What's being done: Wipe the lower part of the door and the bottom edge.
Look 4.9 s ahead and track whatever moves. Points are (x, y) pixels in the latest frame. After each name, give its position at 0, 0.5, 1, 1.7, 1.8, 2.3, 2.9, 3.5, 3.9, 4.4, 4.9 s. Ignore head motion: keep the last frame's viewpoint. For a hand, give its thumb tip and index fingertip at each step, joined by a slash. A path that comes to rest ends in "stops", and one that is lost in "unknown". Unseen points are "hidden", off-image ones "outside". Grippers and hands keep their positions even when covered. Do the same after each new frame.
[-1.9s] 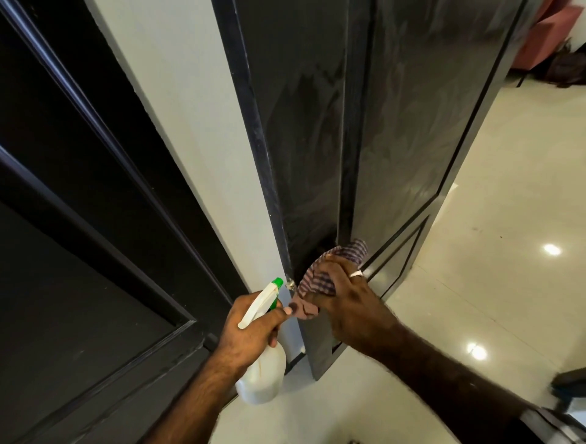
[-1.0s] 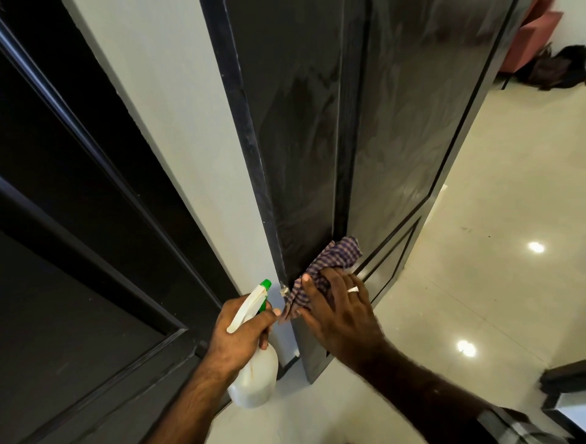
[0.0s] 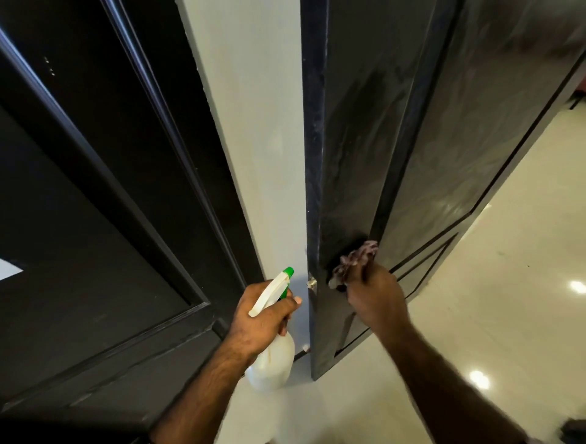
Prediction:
white spray bottle with green nozzle: (271, 340) (264, 332) (251, 331) (257, 327) (255, 330) (275, 328) (292, 345) (298, 355) (293, 352) (275, 354) (256, 343)
purple checkered cloth: (353, 262) (354, 270) (347, 275) (348, 280) (343, 285) (346, 296) (347, 281) (386, 315) (380, 281) (376, 262) (343, 285)
left hand: (296, 300)/(278, 286) (287, 294)/(268, 279) (276, 293)/(258, 279) (279, 288)/(261, 275) (278, 290)/(259, 277) (294, 287)/(272, 274) (317, 307)/(298, 291) (333, 318)/(317, 311) (324, 309)/(310, 299) (304, 307)/(298, 307) (291, 301)/(285, 304)
right hand: (349, 268)/(356, 269) (329, 305)/(350, 265) (321, 292)/(363, 257) (325, 297)/(354, 265) (335, 274)/(357, 267) (365, 266)/(331, 281) (338, 284)/(354, 273) (400, 285)/(383, 291) (375, 272)/(366, 266) (387, 250)/(384, 243) (335, 286)/(349, 279)

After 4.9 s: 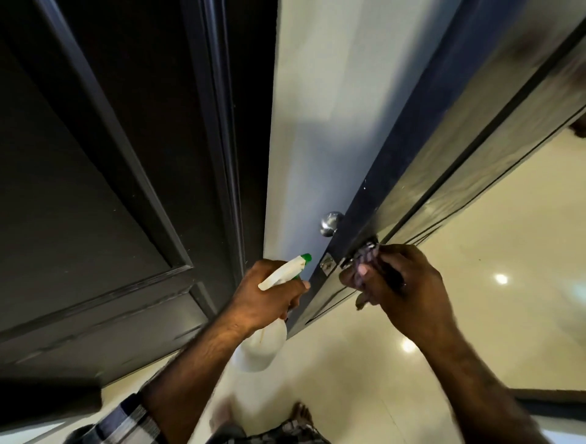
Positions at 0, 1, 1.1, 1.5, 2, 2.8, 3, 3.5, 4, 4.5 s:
white spray bottle with green nozzle: (265, 322) (273, 319) (277, 320) (292, 330) (295, 328) (288, 332) (277, 335) (227, 362) (244, 366) (289, 323)
purple checkered cloth: (366, 270) (363, 285) (368, 281) (372, 270) (374, 282) (371, 293) (364, 275) (365, 291) (375, 290) (367, 273)
left hand: (307, 280)/(299, 283) (309, 276)/(299, 271) (311, 277)/(303, 274) (324, 281)/(319, 289) (324, 281)/(315, 277) (322, 284)/(310, 279) (316, 292)/(302, 279) (281, 314)/(265, 298) (293, 311)/(280, 304) (328, 276)/(306, 259)
right hand: (362, 270)/(370, 263) (353, 290)/(347, 273) (360, 280)/(351, 268) (372, 265)/(385, 258) (352, 265)/(371, 280) (351, 265)/(358, 272) (349, 268)/(362, 273) (352, 268)/(364, 271) (364, 254)/(354, 264) (343, 268)/(356, 271)

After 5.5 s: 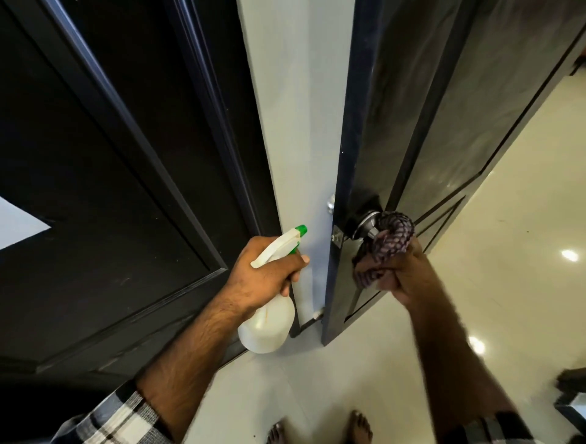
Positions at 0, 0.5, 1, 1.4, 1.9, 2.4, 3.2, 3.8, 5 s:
white spray bottle with green nozzle: (268, 300) (322, 288) (325, 280) (323, 273) (320, 274) (307, 278) (360, 185) (460, 3) (524, 124)
purple checkered cloth: (386, 244) (400, 223) (412, 204) (369, 217) (356, 268) (444, 128) (399, 124) outside (455, 92)
left hand: (306, 258)/(289, 257) (348, 242)/(330, 230) (347, 234)/(324, 220) (344, 227)/(319, 213) (340, 227)/(314, 214) (338, 228)/(330, 233) (356, 85)/(373, 85) outside (537, 44)/(506, 59)
right hand: (369, 260)/(377, 227) (402, 228)/(399, 216) (398, 212)/(402, 196) (363, 244)/(364, 223) (384, 240)/(358, 245) (419, 150)/(427, 125) (413, 148)/(391, 140) outside (483, 103)/(463, 110)

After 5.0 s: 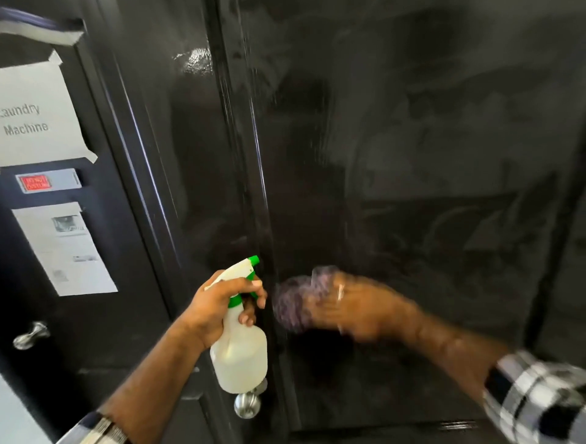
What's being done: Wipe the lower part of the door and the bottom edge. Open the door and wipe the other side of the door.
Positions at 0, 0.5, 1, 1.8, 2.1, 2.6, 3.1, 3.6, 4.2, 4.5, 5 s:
white spray bottle with green nozzle: (237, 334) (229, 332) (165, 343) (166, 387) (160, 406) outside outside outside outside outside outside
purple checkered cloth: (302, 300) (270, 336) (235, 377) (241, 388) (238, 414) outside outside hidden hidden hidden hidden
dark panelled door with silver knob: (394, 238) (394, 238) (324, 225) (318, 294) (308, 312) outside outside hidden outside outside hidden
left hand: (260, 290)/(258, 292) (251, 296)/(246, 291) (191, 303)/(195, 308) (189, 359)/(202, 354) (184, 382)/(205, 355) outside outside unknown

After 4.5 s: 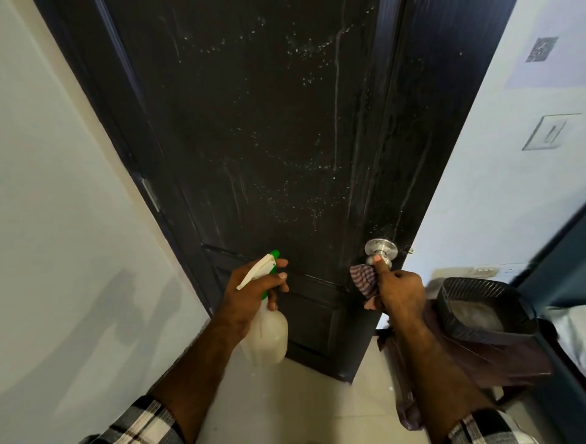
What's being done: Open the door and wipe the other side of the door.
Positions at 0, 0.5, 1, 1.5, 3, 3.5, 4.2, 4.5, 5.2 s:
white spray bottle with green nozzle: (265, 317) (284, 262) (265, 241) (183, 213) outside outside outside outside outside
purple checkered cloth: (366, 284) (377, 253) (375, 263) (229, 226) hidden hidden hidden hidden hidden
dark panelled door with silver knob: (293, 156) (307, 122) (284, 108) outside stops
left hand: (280, 271)/(284, 264) (295, 228)/(299, 224) (278, 210)/(283, 205) (197, 177)/(198, 181) unknown
right hand: (377, 255)/(377, 282) (383, 227)/(383, 242) (378, 237)/(382, 260) (214, 196)/(228, 221) unknown

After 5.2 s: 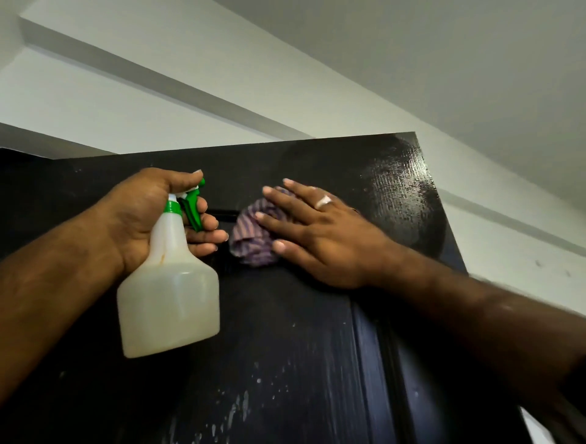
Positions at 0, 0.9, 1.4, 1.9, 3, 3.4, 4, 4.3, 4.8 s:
white spray bottle with green nozzle: (170, 279) (92, 292) (78, 292) outside outside outside outside outside outside
purple checkered cloth: (260, 231) (242, 153) (201, 162) (160, 157) (55, 176) (28, 174) outside outside (25, 202)
left hand: (206, 178)/(207, 211) (145, 187)/(146, 222) (124, 193)/(126, 226) (44, 206)/(45, 243) outside outside outside outside outside
right hand: (287, 234)/(272, 203) (229, 171)/(240, 139) (185, 186)/(191, 154) (154, 172)/(163, 141) (60, 195)/(60, 163) (40, 190)/(30, 167) outside outside (41, 213)/(25, 201)

